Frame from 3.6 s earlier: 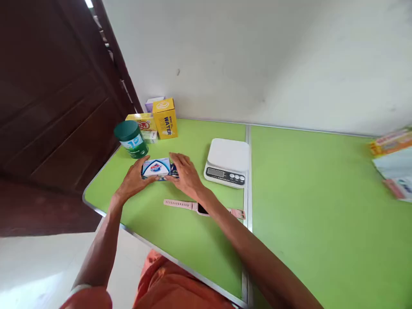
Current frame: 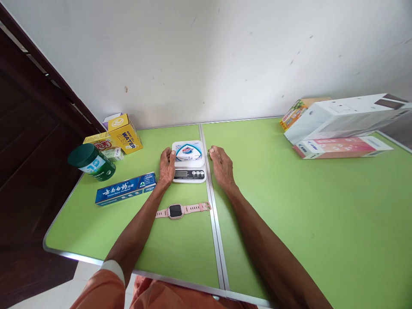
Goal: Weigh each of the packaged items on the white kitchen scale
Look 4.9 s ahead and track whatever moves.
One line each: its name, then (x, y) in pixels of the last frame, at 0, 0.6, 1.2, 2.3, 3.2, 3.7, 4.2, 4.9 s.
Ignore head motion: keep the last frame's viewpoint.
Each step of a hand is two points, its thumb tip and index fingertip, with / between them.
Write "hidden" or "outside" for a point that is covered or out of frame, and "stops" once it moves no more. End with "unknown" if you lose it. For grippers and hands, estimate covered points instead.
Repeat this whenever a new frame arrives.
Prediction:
white and blue soap box: (188, 154) (188, 153) (188, 152) (222, 155) (364, 160) (337, 140) stops
left hand: (173, 149)/(170, 147) (184, 156)/(173, 147) (186, 158)/(175, 148) (219, 161)/(207, 144) (350, 171)/(338, 151) (334, 148)/(319, 139) (302, 179)/(285, 162) (120, 178)/(111, 170)
right hand: (212, 149)/(207, 151) (203, 152)/(203, 145) (192, 157)/(196, 144) (229, 162)/(233, 144) (388, 174)/(398, 151) (360, 139)/(363, 138) (321, 158)/(334, 150) (147, 179)/(158, 159)

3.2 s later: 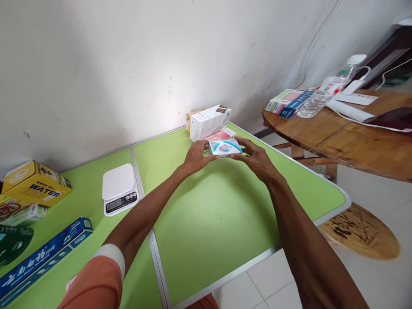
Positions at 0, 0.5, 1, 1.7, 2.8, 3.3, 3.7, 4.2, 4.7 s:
white and blue soap box: (225, 148) (215, 137) stops
long blue toothpaste box: (42, 260) (42, 260) (42, 260) (42, 260) (86, 204) (116, 182) stops
left hand: (219, 158)/(211, 146) (212, 144)/(204, 140) (197, 173)/(190, 163) (27, 248)/(13, 244) (75, 217)/(63, 203) (106, 190)/(93, 178) (85, 191)/(91, 184) (85, 192)/(95, 187) (86, 192)/(98, 190)
right hand: (228, 155)/(230, 139) (219, 136)/(222, 134) (204, 154)/(209, 146) (75, 230)/(90, 199) (113, 200)/(110, 183) (133, 183)/(137, 164) (143, 169)/(147, 163) (144, 168)/(142, 170) (144, 169)/(141, 172)

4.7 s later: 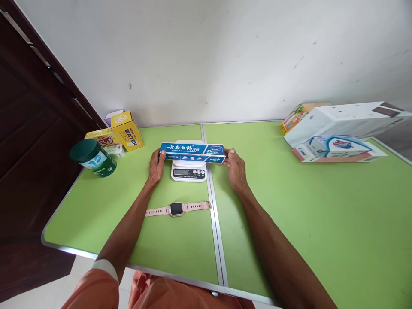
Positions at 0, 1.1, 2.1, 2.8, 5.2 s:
long blue toothpaste box: (192, 153) (192, 152) (192, 152) (196, 148) (351, 136)
left hand: (163, 149)/(166, 151) (165, 150)/(167, 152) (169, 152)/(168, 147) (176, 148)/(166, 140) (293, 191)/(280, 172)
right hand: (231, 149)/(214, 151) (227, 149)/(215, 155) (225, 150)/(214, 153) (232, 148)/(223, 149) (357, 148)/(391, 130)

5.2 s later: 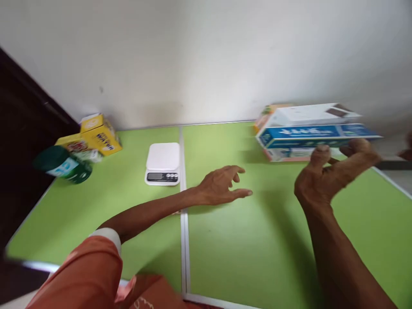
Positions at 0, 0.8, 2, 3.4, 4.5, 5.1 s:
green lidded tub: (64, 165) (64, 165) (143, 143) (165, 144) stops
left hand: (251, 191)/(243, 173) (73, 177)/(33, 175) (155, 158)/(136, 136) (134, 152)/(145, 146) (141, 153)/(147, 148) (146, 157)/(148, 148)
right hand: (302, 149)/(328, 132) (101, 179)/(100, 172) (140, 163)/(151, 138) (184, 153)/(191, 144) (181, 153)/(183, 148) (172, 158)/(183, 144)

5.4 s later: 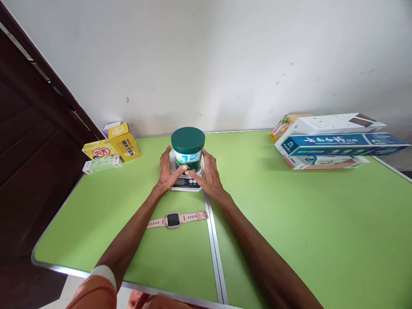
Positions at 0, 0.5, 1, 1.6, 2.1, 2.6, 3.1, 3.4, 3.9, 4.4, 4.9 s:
green lidded tub: (188, 149) (187, 147) (238, 151) outside outside outside (357, 181) stops
yellow snack box with red logo: (99, 150) (99, 150) (99, 150) (99, 150) (99, 150) (99, 150) (99, 150) (99, 150) (104, 151) (108, 151) (106, 158)
left hand: (188, 165)/(172, 147) (197, 161)/(182, 147) (250, 176)/(224, 143) (388, 246)/(346, 191) outside/(385, 186) (365, 243)/(344, 205) (310, 217)/(289, 189) (192, 179)/(187, 168) (108, 157)/(90, 142) (110, 156)/(102, 148) (106, 162)/(96, 159)
right hand: (185, 170)/(199, 148) (179, 167)/(193, 144) (218, 173)/(237, 149) (329, 220)/(360, 211) (356, 216)/(398, 217) (364, 189)/outside unknown

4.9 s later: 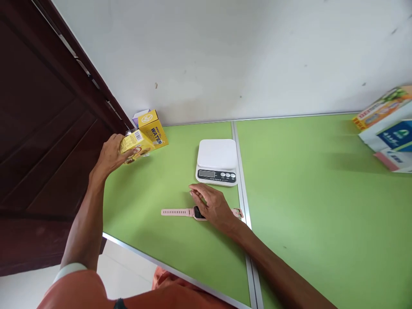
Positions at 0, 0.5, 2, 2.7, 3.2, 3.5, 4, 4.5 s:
yellow snack box with red logo: (135, 145) (211, 157) (220, 143) stops
left hand: (135, 149)/(127, 146) (210, 165)/(205, 156) (197, 153)/(199, 140) (196, 153)/(199, 145) (197, 152)/(200, 147) stops
right hand: (194, 191)/(187, 190) (220, 167)/(225, 144) (258, 150)/(250, 146) (256, 150)/(250, 154) (256, 150)/(249, 156) stops

